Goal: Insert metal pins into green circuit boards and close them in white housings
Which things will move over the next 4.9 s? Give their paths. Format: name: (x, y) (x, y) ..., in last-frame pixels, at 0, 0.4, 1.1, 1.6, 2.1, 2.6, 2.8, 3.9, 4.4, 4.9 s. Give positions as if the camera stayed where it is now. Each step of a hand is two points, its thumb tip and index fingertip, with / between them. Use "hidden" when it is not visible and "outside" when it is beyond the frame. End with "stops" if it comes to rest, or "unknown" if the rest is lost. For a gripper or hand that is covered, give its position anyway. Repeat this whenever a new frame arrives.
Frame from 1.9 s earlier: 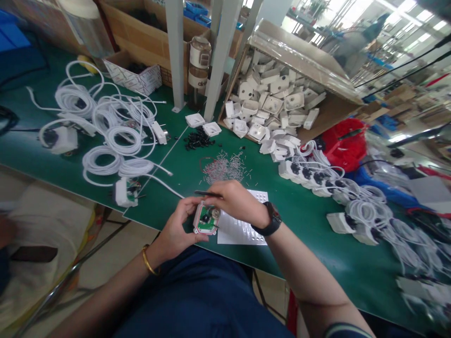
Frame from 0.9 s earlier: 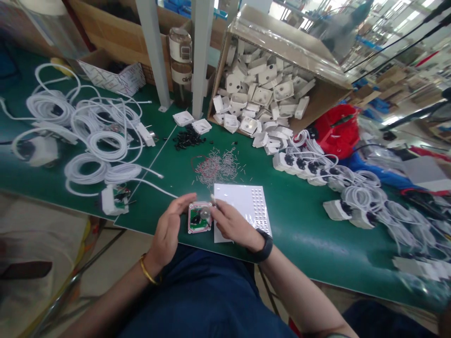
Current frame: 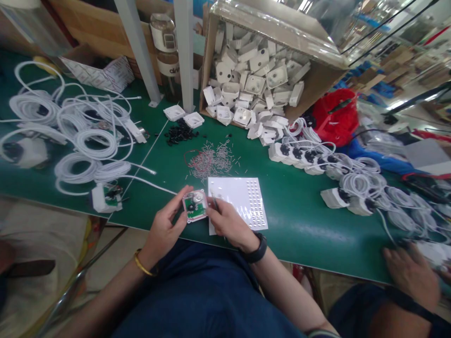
white housing with green circuit board and cable: (195, 206) (198, 204) (203, 206) (204, 205) (201, 207) (200, 208) (202, 209) (214, 220) stops
black tweezers: (214, 203) (216, 206) (202, 130) (230, 186) (209, 200) (206, 197) (274, 196) (279, 226) stops
left hand: (188, 212)/(187, 188) (195, 218)/(187, 186) (199, 217)/(195, 190) (201, 215)/(197, 186) (200, 216)/(198, 187) (205, 217)/(202, 194) (208, 220)/(199, 195) (218, 239)/(213, 202) stops
right hand: (205, 209)/(197, 203) (204, 217)/(199, 208) (204, 135)/(201, 132) (217, 188)/(215, 188) (207, 209)/(200, 210) (202, 205)/(206, 200) (267, 192)/(245, 204) (266, 223)/(266, 228) stops

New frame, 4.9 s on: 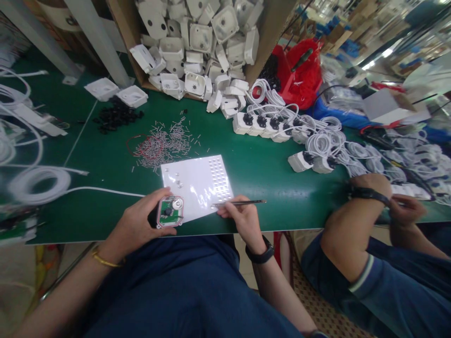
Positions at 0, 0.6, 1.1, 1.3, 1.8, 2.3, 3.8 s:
white housing with green circuit board and cable: (170, 212) (169, 213) (165, 208) (164, 201) (163, 201) (163, 201) (166, 194)
black tweezers: (240, 202) (241, 204) (242, 205) (213, 193) (200, 196) (200, 197) (245, 108)
left hand: (175, 230)/(169, 192) (173, 229)/(170, 193) (173, 224)/(164, 192) (173, 217)/(156, 186) (174, 217)/(155, 187) (174, 216)/(156, 186) (165, 205)/(163, 193)
right hand: (225, 202)/(228, 207) (223, 203)/(228, 206) (228, 202)/(231, 202) (201, 193)/(206, 196) (180, 196)/(185, 197) (179, 198)/(181, 197) (233, 108)/(225, 117)

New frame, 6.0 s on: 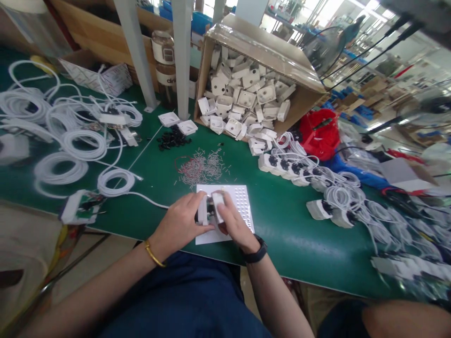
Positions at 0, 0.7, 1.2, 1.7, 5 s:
white housing with green circuit board and cable: (205, 210) (195, 204) (195, 206) (195, 212) (194, 216)
black tweezers: hidden (217, 204) (216, 208) (211, 231) (242, 185)
white plastic housing cover: hidden (196, 202) (197, 204) (194, 217) (194, 221)
left hand: (211, 227)/(207, 197) (196, 219)/(192, 186) (195, 192)/(200, 196) (174, 176)/(169, 178) (197, 172)/(198, 173)

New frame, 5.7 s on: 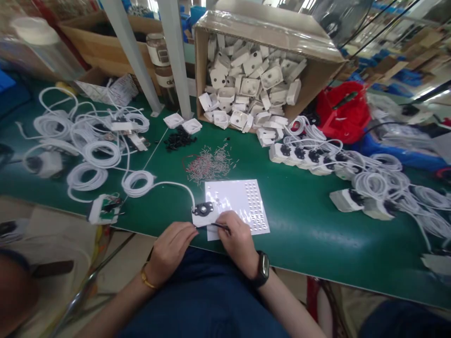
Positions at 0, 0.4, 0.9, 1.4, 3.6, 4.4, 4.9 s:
white housing with green circuit board and cable: (204, 214) (204, 214) (204, 214) (204, 214) hidden (328, 189) (328, 189)
white housing with green circuit board and cable: (105, 209) (105, 209) (105, 209) (105, 209) (113, 211) (147, 203) (188, 220)
black tweezers: (221, 226) (223, 231) (220, 233) (220, 236) hidden (276, 219) (197, 209)
white plastic housing cover: (204, 219) (204, 219) (204, 219) (204, 219) hidden (324, 192) (324, 192)
left hand: (194, 234)/(199, 231) (191, 230)/(194, 230) (190, 231)/(192, 231) (198, 225)/(192, 230) (120, 205)/(127, 198) (152, 214)/(135, 189) (194, 225)/(186, 203)

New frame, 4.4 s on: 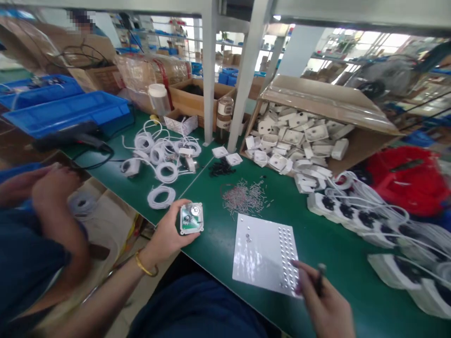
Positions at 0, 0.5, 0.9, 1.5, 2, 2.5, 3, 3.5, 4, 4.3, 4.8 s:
white housing with green circuit board and cable: (192, 218) (219, 247) (227, 246) (229, 246) (227, 249) (226, 250) (226, 250) (230, 249) (229, 245) (229, 233) (226, 237)
black tweezers: (319, 280) (233, 238) (279, 178) (275, 205) (234, 252) (223, 248) (231, 243) (223, 173) (239, 165) (251, 212) (229, 225)
left hand: (195, 229)/(189, 203) (224, 254)/(222, 228) (228, 255)/(233, 233) (229, 257)/(227, 227) (233, 259)/(228, 232) (228, 254)/(229, 233) (230, 258)/(228, 234) (228, 262)/(228, 233) (226, 258)/(229, 230) (233, 246)/(228, 219) (232, 252)/(228, 226)
right hand: (286, 271)/(279, 261) (227, 233)/(222, 237) (273, 181)/(271, 179) (264, 209)/(258, 208) (237, 251)/(227, 248) (232, 248)/(231, 248) (233, 250)/(229, 249) (227, 186)/(227, 183) (241, 173)/(240, 172) (250, 218)/(253, 222) (231, 233)/(229, 235)

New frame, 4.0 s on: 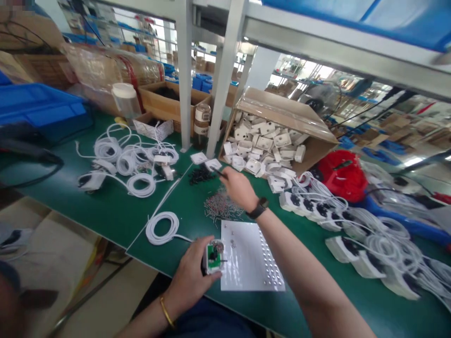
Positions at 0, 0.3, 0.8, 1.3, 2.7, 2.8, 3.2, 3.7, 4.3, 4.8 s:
white housing with green circuit board and cable: (214, 256) (214, 243) (211, 248) (211, 250) (212, 255) (212, 255) (212, 255) (215, 259) (215, 261) (213, 256)
black tweezers: (220, 173) (237, 222) (214, 236) (218, 229) (207, 225) (207, 224) (212, 227) (229, 228) stops
left hand: (212, 271)/(213, 241) (218, 257)/(212, 230) (218, 264)/(212, 236) (218, 269)/(213, 238) (216, 272)/(210, 240) (216, 272)/(211, 241) (216, 274)/(208, 244) (216, 275)/(212, 248) (216, 277)/(211, 249) (215, 275)/(208, 246)
right hand: (222, 180)/(221, 180) (236, 228)/(239, 231) (216, 245)/(215, 246) (218, 238)/(220, 241) (212, 233)/(216, 238) (212, 233)/(216, 238) (217, 236)/(218, 239) (224, 243)/(226, 248) (224, 244)/(224, 246) (222, 240)/(222, 244)

